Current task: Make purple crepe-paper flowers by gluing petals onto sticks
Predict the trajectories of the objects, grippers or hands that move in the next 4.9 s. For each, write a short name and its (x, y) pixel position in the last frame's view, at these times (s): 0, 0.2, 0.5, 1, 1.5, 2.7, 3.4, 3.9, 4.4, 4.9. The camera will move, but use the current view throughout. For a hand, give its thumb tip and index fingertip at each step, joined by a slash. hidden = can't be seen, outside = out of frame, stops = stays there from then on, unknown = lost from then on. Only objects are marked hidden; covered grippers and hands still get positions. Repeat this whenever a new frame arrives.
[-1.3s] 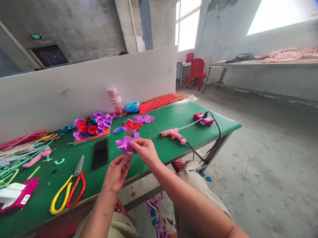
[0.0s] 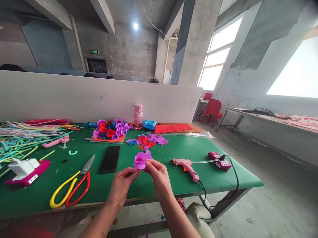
purple crepe-paper flower on a stick: (140, 161) (140, 161) (140, 161) (139, 159) (139, 159) (137, 161) (133, 162) (133, 160) (133, 161) (127, 158)
left hand: (141, 172)/(140, 172) (141, 172)/(139, 173) (142, 172)/(139, 174) (142, 171)/(140, 172) (141, 173)/(140, 170) (129, 167)/(132, 165) (134, 168)/(136, 167) (133, 167)/(134, 166) (134, 168)/(134, 165) (129, 164)/(130, 162)
right hand: (145, 162)/(143, 163) (146, 162)/(144, 163) (147, 162)/(144, 163) (139, 169)/(140, 163) (138, 168)/(139, 163) (136, 169)/(137, 164) (136, 171)/(138, 169) (136, 170)/(137, 162) (137, 169)/(136, 164) (135, 175)/(133, 163)

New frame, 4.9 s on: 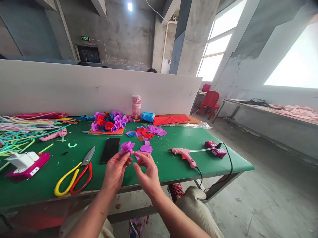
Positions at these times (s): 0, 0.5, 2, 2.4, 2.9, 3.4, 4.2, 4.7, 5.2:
purple crepe-paper flower on a stick: (127, 148) (135, 155) (131, 150) (133, 151) (127, 152) (126, 153) (126, 153) (125, 153) (123, 151)
pink hot glue gun: (184, 155) (184, 155) (184, 155) (184, 152) (163, 151) (144, 160) (141, 160) (142, 160) (152, 156)
left hand: (130, 154)/(130, 152) (136, 164)/(133, 155) (136, 160)/(134, 156) (137, 161)/(135, 158) (131, 161)/(131, 158) (130, 162)/(130, 161) (130, 162)/(131, 160) (130, 162)/(130, 161) (127, 160)/(127, 157)
right hand: (136, 164)/(134, 153) (136, 164)/(134, 157) (197, 144)/(194, 145) (187, 158)/(191, 157) (170, 154)/(163, 158) (149, 171)/(148, 171) (146, 170)/(146, 173) (147, 170)/(146, 172) (155, 167)/(156, 172)

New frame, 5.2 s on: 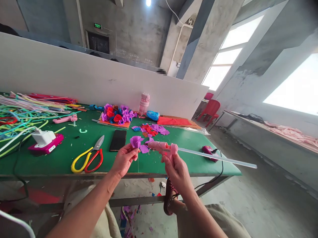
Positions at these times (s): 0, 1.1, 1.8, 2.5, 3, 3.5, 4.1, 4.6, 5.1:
purple crepe-paper flower on a stick: (136, 141) (138, 141) (138, 141) (140, 142) (144, 142) (145, 142) (141, 142) (145, 142) (148, 143)
pink hot glue gun: (163, 148) (157, 149) (157, 150) (174, 149) (175, 152) stops
left hand: (139, 150)/(138, 147) (141, 149)/(139, 147) (141, 149)/(139, 147) (143, 149)/(142, 147) (147, 150)/(145, 146) (147, 150)/(145, 145) (145, 149)/(142, 145) (147, 151)/(143, 146) (150, 152)/(147, 149)
right hand: (165, 157)/(164, 162) (161, 157)/(158, 155) (161, 158)/(158, 155) (175, 151)/(176, 155) (155, 147)/(151, 144) (152, 150)/(147, 146) (148, 152)/(144, 146) (142, 151)/(149, 142) (147, 149)/(150, 143)

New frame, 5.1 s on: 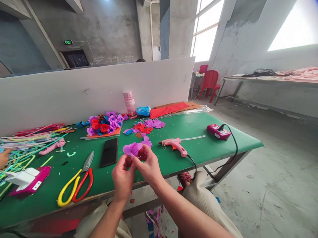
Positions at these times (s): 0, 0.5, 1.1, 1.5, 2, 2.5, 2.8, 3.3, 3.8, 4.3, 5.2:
purple crepe-paper flower on a stick: (132, 149) (132, 149) (128, 149) (133, 152) (132, 161) (128, 162) (134, 153) (129, 153) (129, 153) (134, 151) (131, 148)
left hand: (138, 159)/(135, 156) (137, 159)/(135, 159) (133, 158)/(131, 156) (136, 162)/(134, 158) (117, 158)/(129, 157) (121, 161)/(127, 160) (110, 159)/(119, 155) (117, 158)/(124, 157) (124, 162)/(124, 158) (117, 160)/(119, 153) (135, 161)/(133, 164)
right hand: (132, 158)/(135, 148) (134, 156)/(138, 145) (141, 149)/(139, 150) (131, 161)/(130, 155) (139, 162)/(131, 158) (134, 165)/(134, 166) (136, 160)/(137, 161) (133, 162)/(133, 161) (133, 161)/(133, 161) (137, 157)/(136, 157) (130, 160)/(132, 155)

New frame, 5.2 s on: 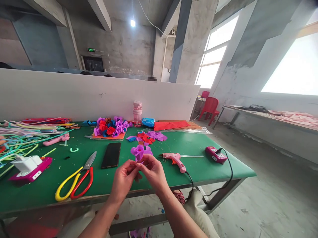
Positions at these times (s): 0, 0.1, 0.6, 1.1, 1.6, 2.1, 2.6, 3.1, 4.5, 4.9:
purple crepe-paper flower on a stick: (140, 153) (140, 153) (126, 154) (132, 157) (137, 156) (138, 157) (129, 158) (126, 157) (131, 157) (132, 156)
purple crepe-paper petal: hidden hidden (142, 160) (142, 160) (142, 160) (142, 160) (142, 160) (142, 160) (142, 181) (142, 179)
left hand: (142, 166)/(139, 168) (143, 167)/(140, 169) (135, 162)/(135, 162) (131, 163)/(130, 166) (136, 164)/(136, 165) (137, 164)/(138, 162) (135, 165)/(136, 163) (134, 164)/(137, 163) (142, 172)/(139, 175) (144, 172)/(140, 175)
right hand: (138, 164)/(139, 160) (139, 163)/(140, 162) (146, 157)/(145, 162) (146, 158)/(144, 161) (147, 159)/(148, 164) (149, 158)/(147, 162) (152, 154)/(149, 164) (154, 159)/(157, 164) (145, 178)/(138, 169) (146, 182)/(143, 170)

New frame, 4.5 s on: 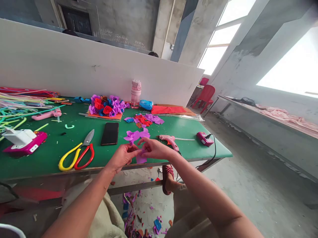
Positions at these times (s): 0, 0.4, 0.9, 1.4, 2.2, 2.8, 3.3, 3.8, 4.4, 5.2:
pink hot glue gun: (169, 140) (169, 140) (168, 140) (169, 139) (153, 152) stops
right hand: (144, 155)/(138, 147) (145, 157)/(142, 148) (173, 146)/(176, 149) (171, 145)/(170, 146) (155, 159)/(153, 156) (153, 161)/(150, 157) (152, 161)/(150, 158) (153, 161)/(151, 160) stops

